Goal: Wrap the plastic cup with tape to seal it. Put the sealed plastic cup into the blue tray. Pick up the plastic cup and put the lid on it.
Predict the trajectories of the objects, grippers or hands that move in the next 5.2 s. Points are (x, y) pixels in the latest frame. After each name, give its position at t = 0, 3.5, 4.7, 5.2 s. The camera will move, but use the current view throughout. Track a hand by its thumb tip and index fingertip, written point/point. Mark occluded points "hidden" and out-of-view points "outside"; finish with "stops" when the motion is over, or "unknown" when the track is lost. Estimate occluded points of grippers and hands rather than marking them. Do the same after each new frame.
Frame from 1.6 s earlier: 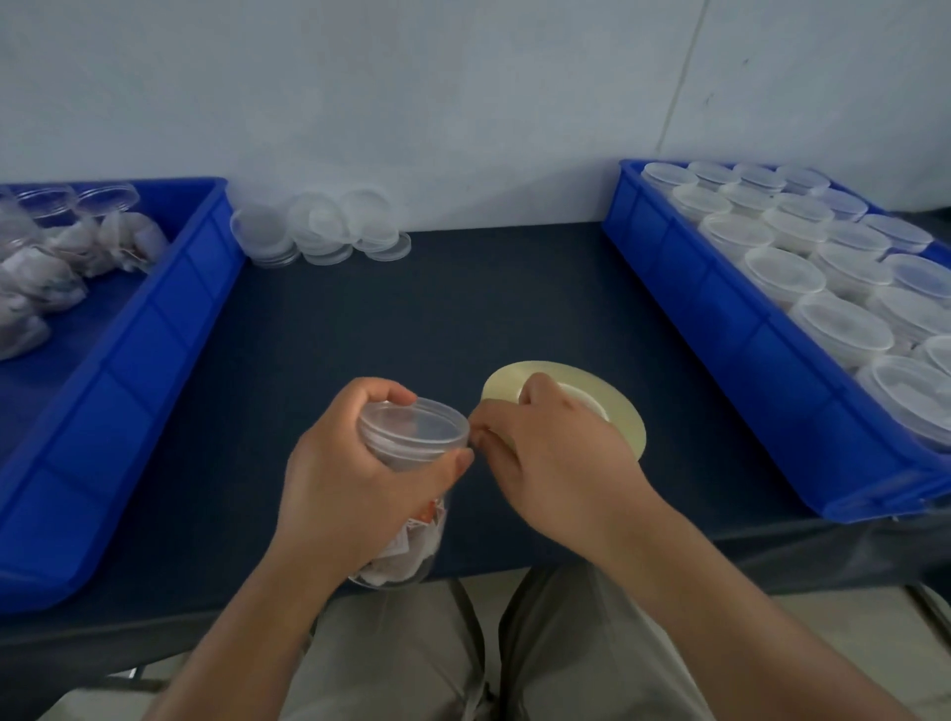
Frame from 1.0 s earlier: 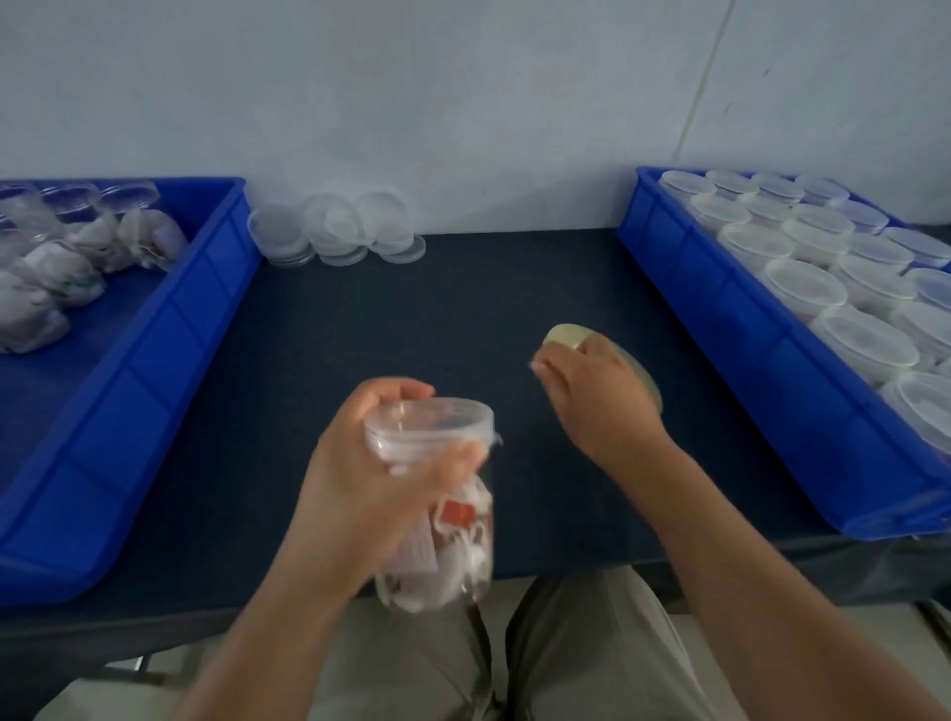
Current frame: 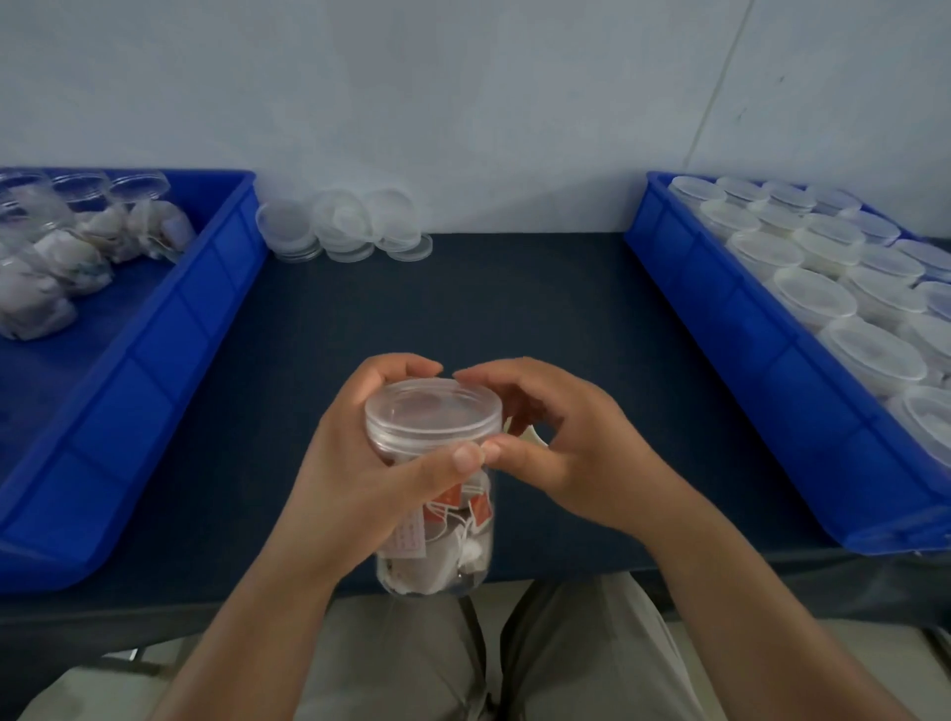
clear lidded plastic cup with sachets: (434, 485) outside hidden hidden

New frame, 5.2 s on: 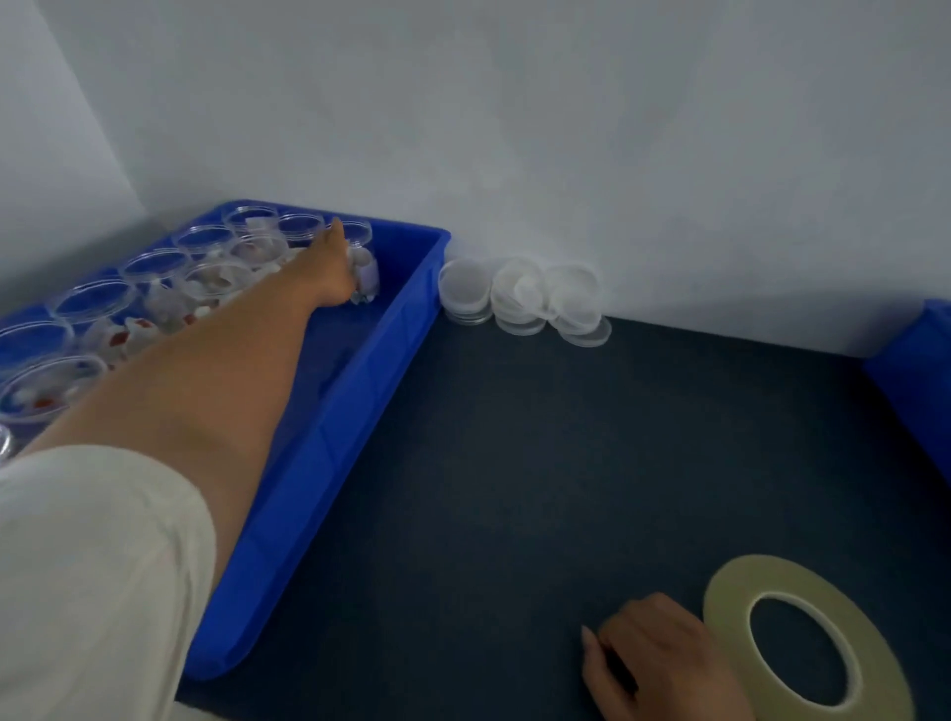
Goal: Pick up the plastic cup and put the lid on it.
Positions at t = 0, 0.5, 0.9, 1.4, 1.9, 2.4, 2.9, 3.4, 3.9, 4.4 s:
clear plastic cup with sachets: (357, 262) (365, 225) (641, 602) (687, 605) (660, 602) (689, 616) (679, 668) (699, 672) (703, 688) (706, 682)
round translucent plastic lid: hidden hidden hidden hidden (535, 290) (569, 383) (659, 577) (689, 631) (683, 641) (687, 631)
left hand: (348, 285)/(332, 225) (384, 230)/(327, 240) (652, 649)/(576, 577) (573, 356)/(572, 352) (552, 316)/(555, 320) (568, 367)/(566, 326) (692, 600)/(622, 457) (761, 711)/(718, 519) outside/(745, 639) (758, 695)/(709, 529)
right hand: (587, 627)/(614, 664) (587, 623)/(611, 658) (579, 693)/(668, 523) (600, 648)/(698, 533) (568, 663)/(640, 547) (587, 659)/(693, 533) (580, 672)/(664, 542) (588, 658)/(656, 544) (589, 681)/(640, 569) (591, 669)/(635, 559)

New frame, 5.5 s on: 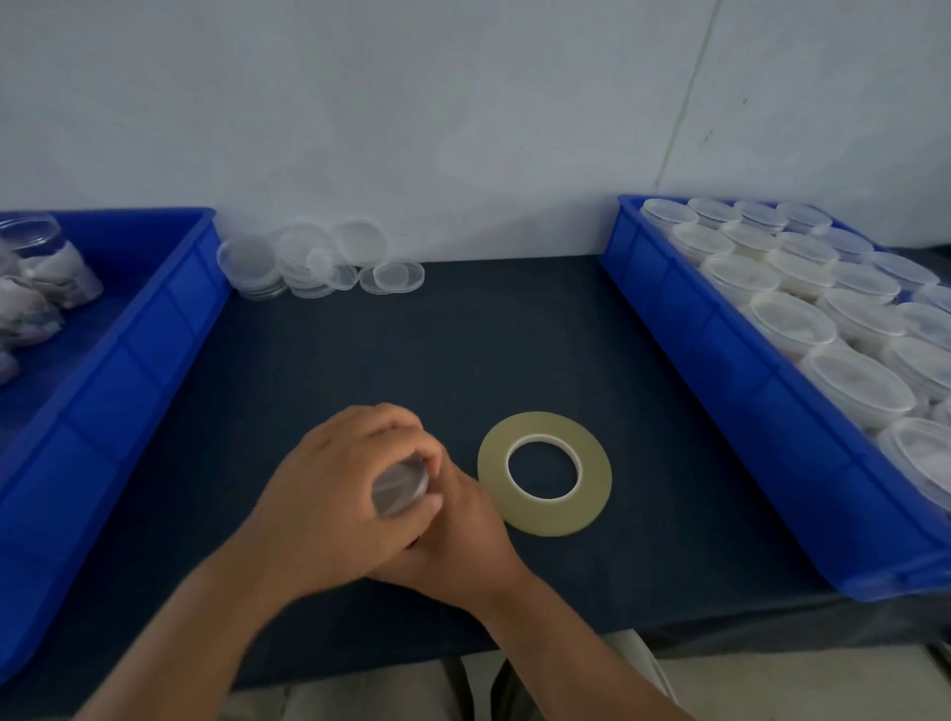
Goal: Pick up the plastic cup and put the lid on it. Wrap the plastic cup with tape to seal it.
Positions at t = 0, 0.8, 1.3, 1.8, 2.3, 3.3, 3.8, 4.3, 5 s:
yellowish tape roll: (544, 473) (544, 473) (544, 473) (544, 473) (541, 463) (507, 568) (475, 550) (489, 498) (476, 490)
clear plastic cup with sachets: (401, 498) (392, 486) (377, 505) (317, 559) (317, 559) (317, 559) (317, 559) (335, 522) (337, 579)
round translucent plastic lid: (391, 476) (385, 464) (382, 469) (352, 474) (352, 474) (352, 474) (352, 474) (356, 462) (371, 465)
left hand: (447, 502)/(434, 475) (435, 484)/(431, 439) (433, 479)/(417, 429) (419, 525)/(425, 430) (424, 527)/(406, 423) (447, 494)/(445, 499) (408, 524)/(426, 529) (403, 516)/(311, 434) (349, 470)/(352, 428)
right hand: (355, 539)/(387, 450) (353, 520)/(388, 444) (356, 530)/(391, 445) (420, 557)/(442, 433) (522, 502)/(542, 490) (466, 602)/(487, 505) (478, 555)/(448, 527) (452, 520)/(447, 523) (432, 485)/(432, 513)

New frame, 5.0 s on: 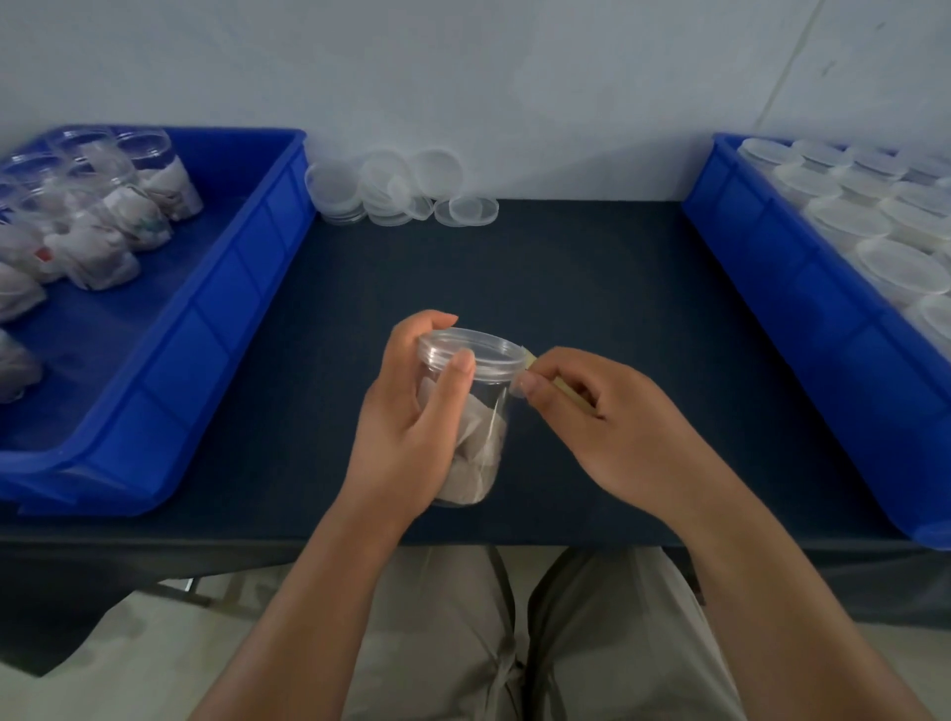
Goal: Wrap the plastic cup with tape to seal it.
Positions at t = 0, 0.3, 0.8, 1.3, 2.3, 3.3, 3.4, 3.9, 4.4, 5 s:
yellowish tape roll: (563, 389) (567, 386) (569, 391) (569, 397) (584, 384) hidden hidden (581, 394) (581, 390) hidden
clear plastic cup with sachets: (465, 419) (474, 425) (479, 432) (458, 459) (498, 418) (489, 448) (491, 442) (502, 440) (482, 456) (492, 452)
round translucent plastic lid: (473, 354) (481, 357) (482, 363) (476, 378) (514, 355) (513, 374) (519, 373) (503, 369) (499, 382) (500, 377)
left hand: (457, 352)/(455, 320) (529, 383)/(465, 318) (504, 377)/(469, 329) (456, 366)/(458, 341) (486, 325)/(484, 296) (469, 323)/(531, 371) (478, 324)/(513, 368) (546, 379)/(479, 317) (492, 356)/(488, 356) (480, 352)/(499, 360)
right hand: (526, 377)/(522, 404) (522, 377)/(531, 404) (519, 383)/(532, 414) (554, 391)/(523, 386) (544, 366)/(521, 376) (548, 386)/(508, 376) (551, 383)/(513, 376) (542, 379)/(530, 361) (567, 388)/(541, 369) (554, 388)/(522, 392)

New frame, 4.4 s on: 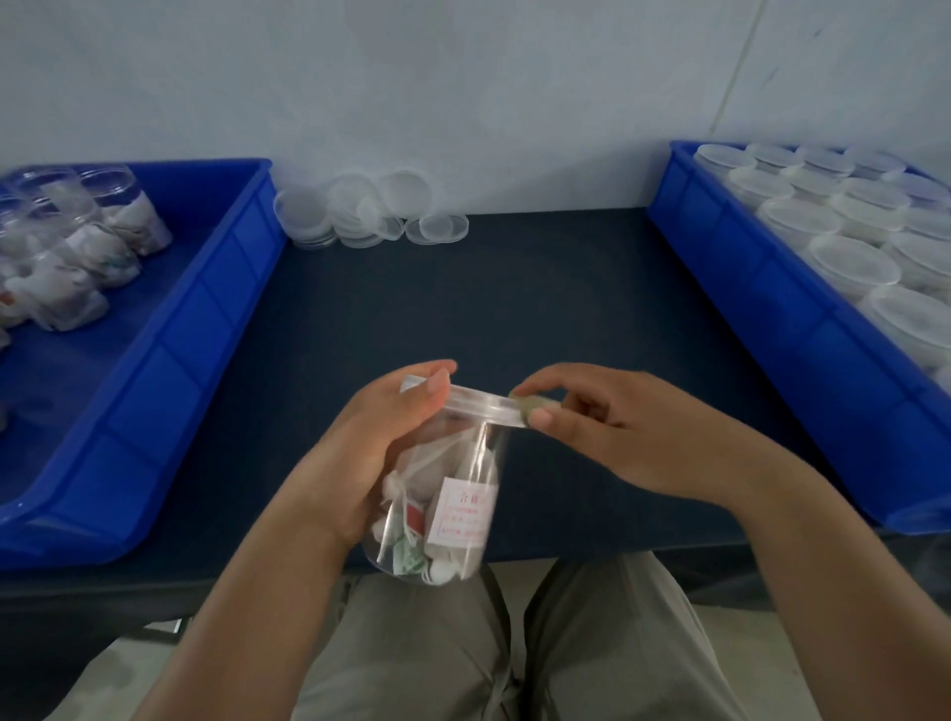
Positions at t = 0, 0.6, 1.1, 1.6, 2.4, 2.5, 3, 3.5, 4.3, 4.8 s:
yellowish tape roll: (545, 406) hidden hidden hidden (553, 425) (552, 421) (555, 411) (546, 411) (538, 403) (540, 396)
clear plastic cup with sachets: (443, 482) (450, 478) (456, 457) (453, 471) (459, 463) (462, 453) (467, 434) (438, 463) (452, 444) (443, 436)
round translucent plastic lid: (467, 401) (467, 397) (474, 385) (474, 394) (484, 395) (479, 391) (473, 384) (446, 394) stops
left hand: (452, 379)/(458, 376) (441, 376)/(468, 379) (436, 344)/(459, 384) (471, 361)/(470, 364) (431, 356)/(474, 360) (451, 370)/(452, 333) (525, 444)/(462, 336) (468, 419)/(451, 359) (498, 438)/(449, 356) (510, 427)/(433, 353)
right hand: (531, 405)/(509, 385) (519, 405)/(491, 409) (513, 390)/(484, 392) (530, 408)/(506, 359) (506, 418)/(490, 397) (499, 420)/(492, 395) (491, 440)/(505, 377) (509, 442)/(496, 374) (494, 428)/(499, 380) (506, 417)/(488, 415)

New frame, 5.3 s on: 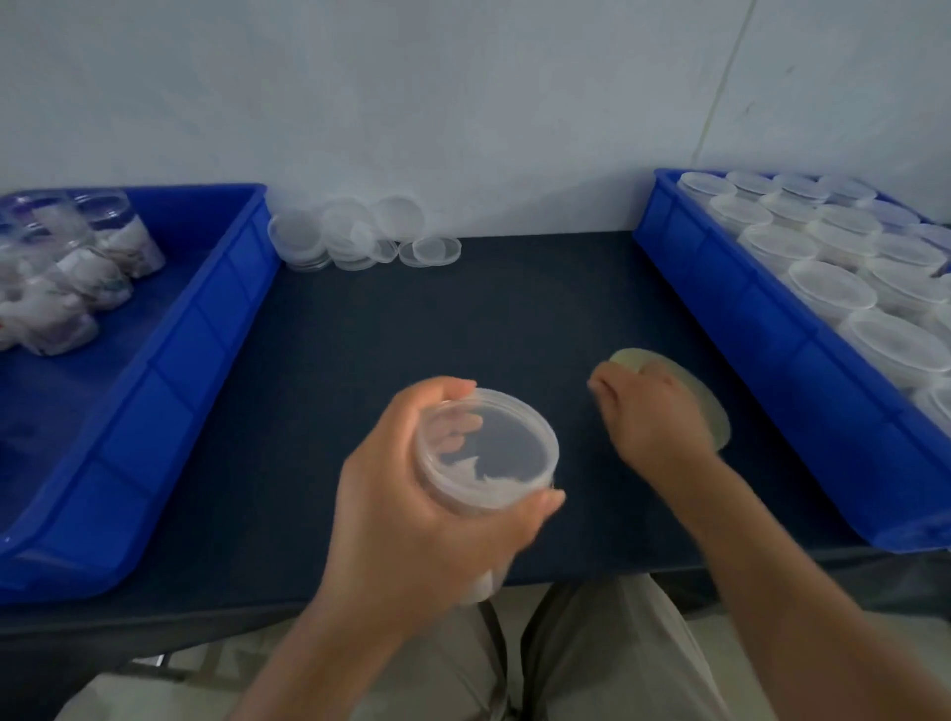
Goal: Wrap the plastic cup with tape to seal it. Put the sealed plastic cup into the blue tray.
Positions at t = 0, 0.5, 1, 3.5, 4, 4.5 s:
yellowish tape roll: (672, 400) (580, 423) stops
clear plastic cup with sachets: (478, 495) (434, 478) (448, 492) outside outside outside
round translucent plastic lid: (487, 444) (424, 416) (445, 428) outside outside outside
left hand: (548, 500)/(466, 392) (471, 444)/(415, 379) (472, 454)/(439, 385) unknown
right hand: (604, 370)/(600, 376) (520, 455)/(510, 425) (466, 461)/(458, 397) outside outside outside

